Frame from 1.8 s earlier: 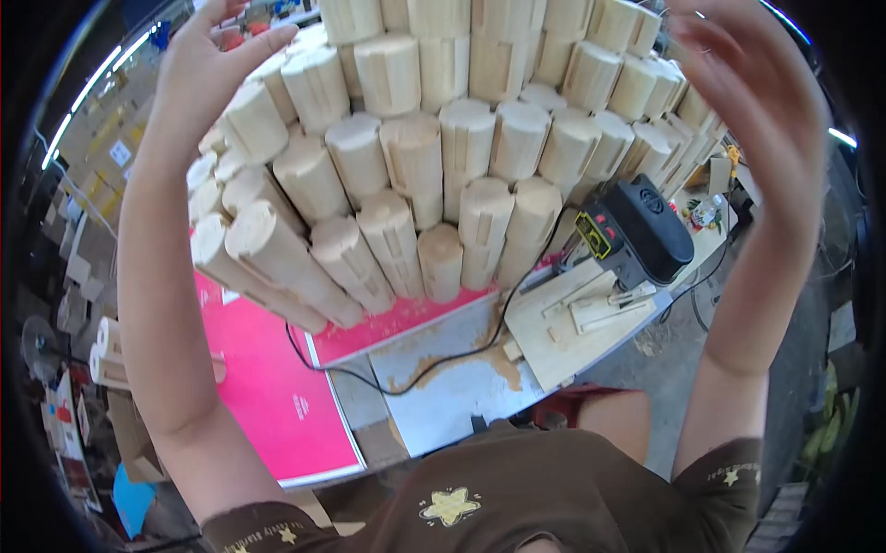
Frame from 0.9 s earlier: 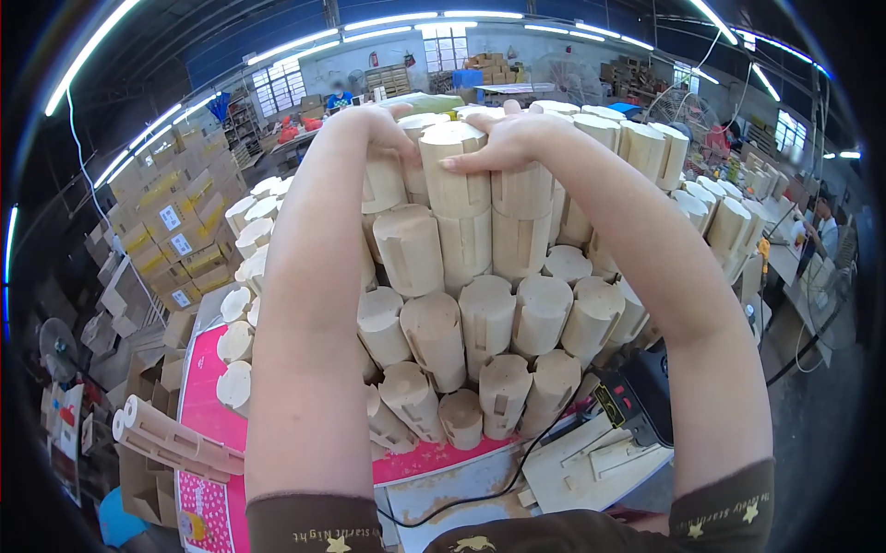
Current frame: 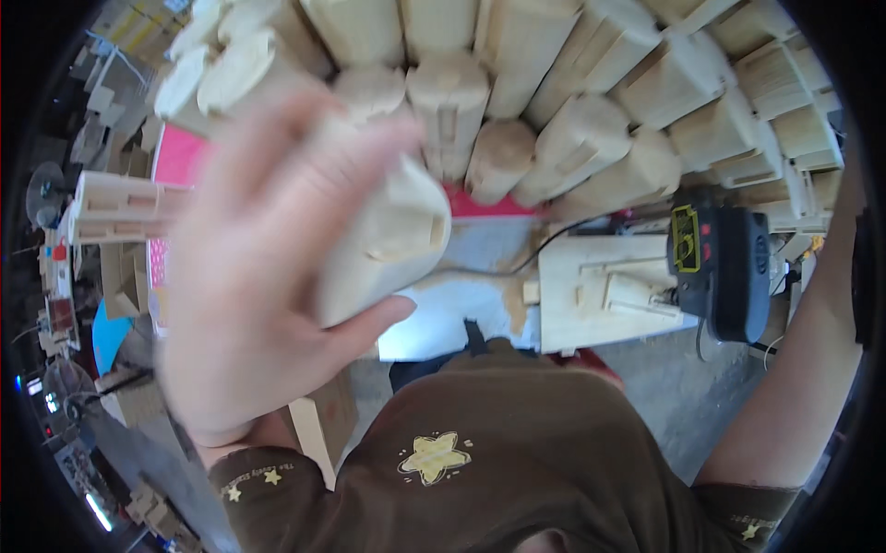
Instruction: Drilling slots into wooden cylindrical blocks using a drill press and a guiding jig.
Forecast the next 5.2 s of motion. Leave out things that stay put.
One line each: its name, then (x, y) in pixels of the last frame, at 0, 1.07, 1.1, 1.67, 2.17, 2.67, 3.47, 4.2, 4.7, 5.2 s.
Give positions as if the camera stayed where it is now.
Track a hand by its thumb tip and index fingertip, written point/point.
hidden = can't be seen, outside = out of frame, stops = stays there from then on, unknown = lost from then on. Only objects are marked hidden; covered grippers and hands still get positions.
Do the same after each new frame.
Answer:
slotted wooden cylinder: (377, 235) (425, 244) (426, 240) (433, 248) stops
slotted wooden cylinder: hidden (481, 244) (480, 240) (496, 255) stops
left hand: (373, 275)/(375, 119) (440, 260)/(441, 217) (442, 259)/(442, 216) unknown
right hand: (684, 11)/outside (477, 256)/(465, 219) (477, 258)/(465, 221) (519, 172)/(516, 114) unknown

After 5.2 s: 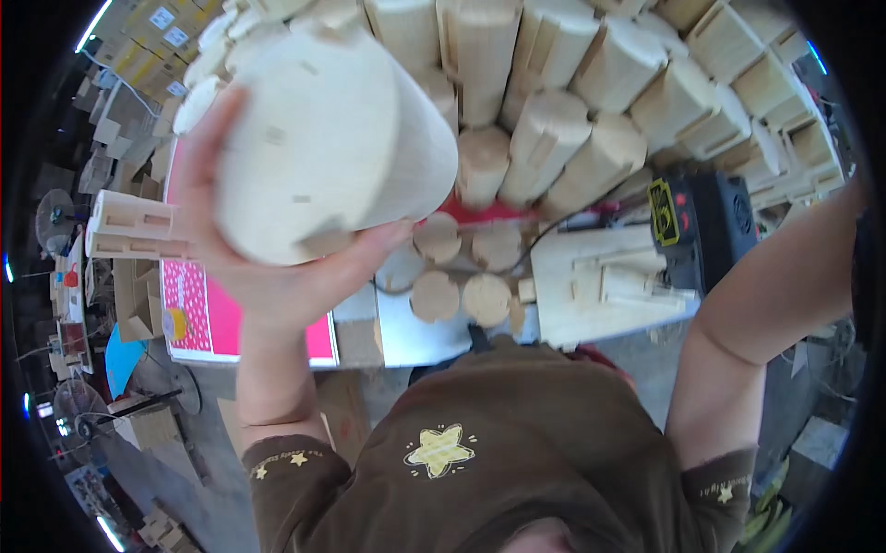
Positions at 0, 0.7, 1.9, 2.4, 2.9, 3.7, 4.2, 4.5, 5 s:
slotted wooden cylinder: (332, 149) (419, 242) hidden hidden (427, 250) stops
slotted wooden cylinder: (564, 42) (474, 240) hidden (486, 245) stops
slotted wooden cylinder: hidden hidden outside outside hidden (308, 253) (425, 132) (456, 144) (462, 147)
slotted wooden cylinder: hidden hidden outside outside hidden (608, 199) (544, 91) (614, 71) (534, 82)
left hand: (366, 223)/(210, 118) (439, 261)/(404, 224) unknown
right hand: (695, 92)/(725, 37) (470, 266)/(482, 220) unknown

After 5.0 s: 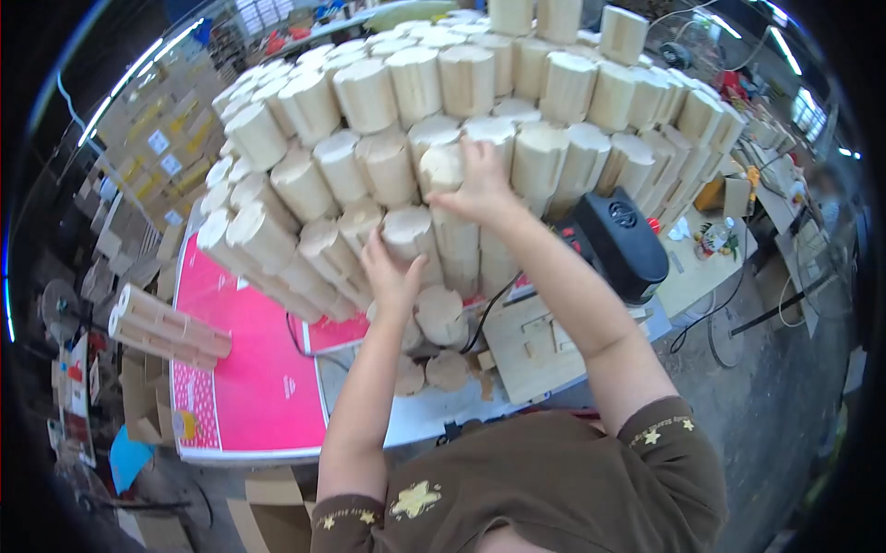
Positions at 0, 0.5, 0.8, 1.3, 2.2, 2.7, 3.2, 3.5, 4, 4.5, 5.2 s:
slotted wooden cylinder: (511, 15) (511, 15) (511, 15) (509, 9) (314, 194) (336, 200) stops
slotted wooden cylinder: (622, 35) (622, 35) (616, 40) outside (376, 155) (392, 195) stops
slotted wooden cylinder: (558, 19) (558, 19) (558, 19) (558, 19) (558, 19) (558, 19) (546, 17) (552, 13) (637, 324) (522, 399) (505, 379)
left hand: (419, 258)/(374, 228) (403, 94)/(363, 59) (499, 3)/outside (522, 12)/outside (325, 206)/(289, 183) (344, 227)/(304, 199) (330, 327)/(273, 300) (351, 384)/(290, 361) (469, 426)/(442, 388) (527, 428)/(506, 387) (512, 403)/(490, 369)
right hand: (431, 198)/(464, 137) (603, 14)/outside (598, 26)/(633, 16) outside (370, 168)/(382, 96) (396, 218)/(404, 156) (519, 1)/outside (535, 0)/outside (639, 358)/(657, 238) (526, 408)/(551, 370) (661, 362)/(668, 352)

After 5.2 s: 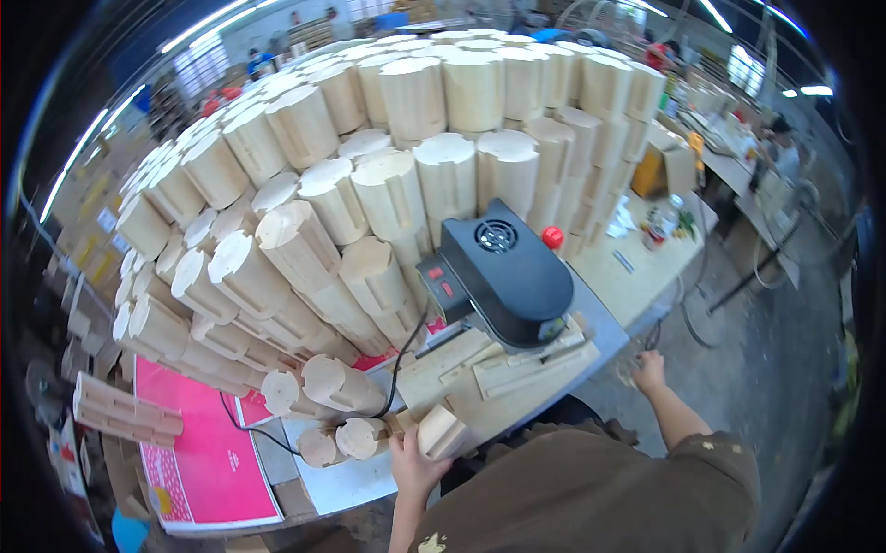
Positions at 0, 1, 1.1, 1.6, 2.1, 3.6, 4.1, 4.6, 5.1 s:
slotted wooden cylinder: (440, 433) (426, 428) (432, 427) (469, 413) (485, 409) (485, 362) (487, 361) (487, 359) (509, 349)
wooden guiding jig: (529, 362) (576, 390) (583, 381) (558, 377) (552, 377) (521, 351) (524, 348) (522, 350) (542, 341)
drill press feed lever with red knob: (552, 241) (552, 241) (552, 241) (552, 241) hidden hidden (576, 285) (557, 311) (560, 224)
left hand: (447, 459)/(414, 428) (426, 438)/(396, 447) (428, 436)/(395, 442) (455, 408)/(431, 403) (473, 406)/(451, 403) (486, 400)/(467, 381) (488, 398)/(468, 378) (487, 397)/(469, 380) (506, 384)/(488, 366)
right hand: (630, 374)/(636, 361) (602, 353)/(599, 340) (613, 344)/(611, 330) (592, 329)/(586, 314) (580, 337)/(574, 322) (564, 282)/(556, 263) (581, 276)/(578, 268) (554, 333)/(549, 328) (526, 211)/(525, 213)

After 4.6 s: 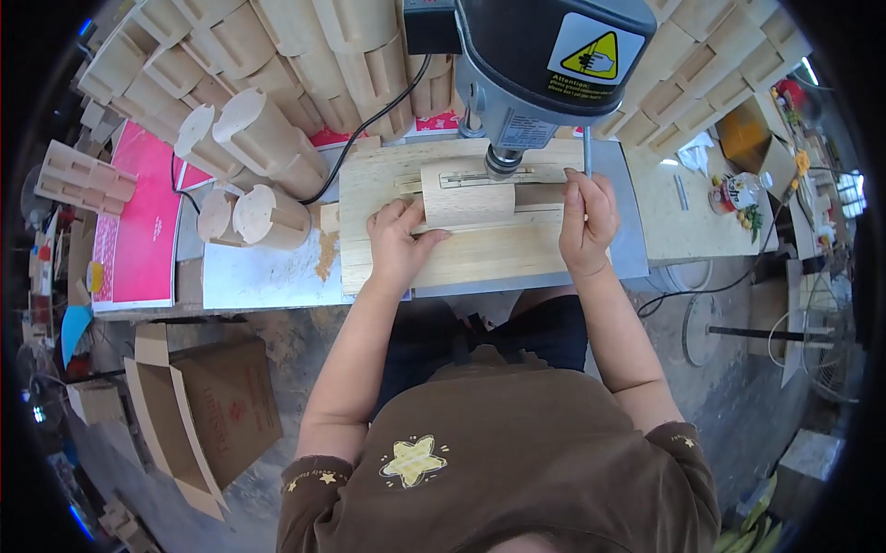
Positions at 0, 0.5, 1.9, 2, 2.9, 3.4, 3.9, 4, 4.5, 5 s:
slotted wooden cylinder: (468, 192) (501, 194) (489, 192) (493, 193) (428, 290) (496, 215) (474, 190) (473, 192) (467, 195) (468, 198)
wooden guiding jig: (515, 191) (545, 195) (534, 192) (539, 192) (525, 285) (530, 219) (508, 191) (506, 192) (514, 197) (514, 199)
drill press feed lever with red knob: (588, 155) (645, 35) (623, 31) (623, 31) hidden hidden hidden hidden (662, 84) (600, 172)
left hand: (443, 238)/(430, 203) (475, 232)/(463, 196) (477, 228)/(462, 200) (475, 230)/(460, 202) (393, 272)/(395, 292) (474, 260)/(449, 220) (445, 239)/(430, 199) (442, 238)/(430, 202) (440, 241)/(428, 209) (438, 242)/(430, 209)
right hand: (570, 184)/(567, 173) outside/(598, 5) (598, 79)/(590, 69) (572, 164)/(572, 142) (588, 282)/(583, 260) (573, 224)/(573, 201) (547, 188)/(548, 162) (565, 172)/(568, 142) (661, 45)/(649, 34) (594, 196)/(583, 187)

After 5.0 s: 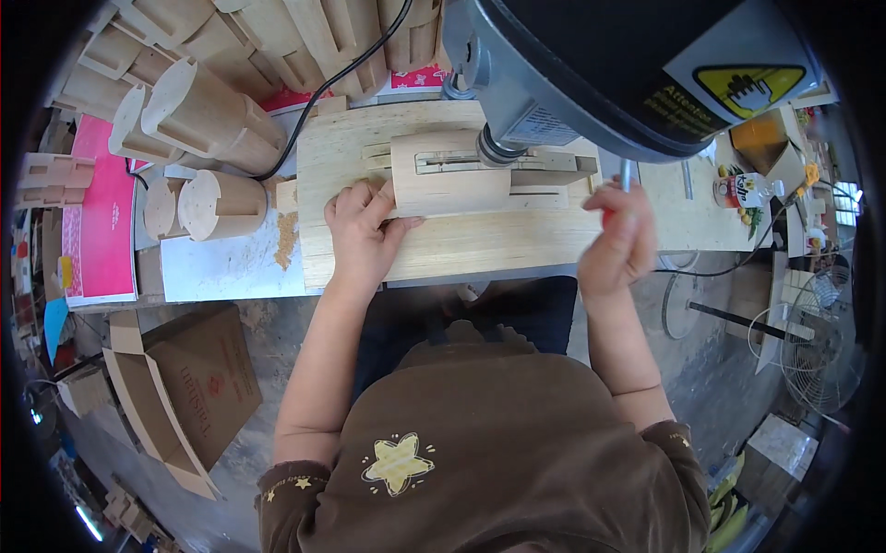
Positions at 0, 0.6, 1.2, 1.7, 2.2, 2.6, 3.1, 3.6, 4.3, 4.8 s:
slotted wooden cylinder: (451, 173) (488, 169) (490, 170) (486, 170) (485, 164) (365, 278) (376, 308) (474, 221) (447, 171) (429, 178)
wooden guiding jig: (507, 177) (539, 174) (542, 175) (539, 175) (538, 170) (511, 280) (515, 304) (521, 226) (503, 174) (493, 172)
drill press feed lever with red knob: (626, 177) (639, 176) (655, 175) (662, 163) hidden hidden hidden hidden hidden (676, 71)
left hand: (414, 222)/(406, 185) (442, 215)/(435, 178) (448, 216)/(442, 179) (446, 215)/(437, 180) (461, 207)/(444, 179) (337, 303)/(324, 279) (330, 296)/(339, 298) (445, 250)/(418, 217) (418, 219)/(401, 179) (409, 218)/(397, 191)
right hand: (614, 206)/(601, 189) outside/(712, 4) (660, 197)/(647, 177) (681, 179)/(665, 159) (603, 125)/(594, 99) (580, 278)/(578, 251) (586, 314)/(589, 282) (560, 235)/(568, 206) (579, 146)/(590, 115) (715, 8)/(705, 30)

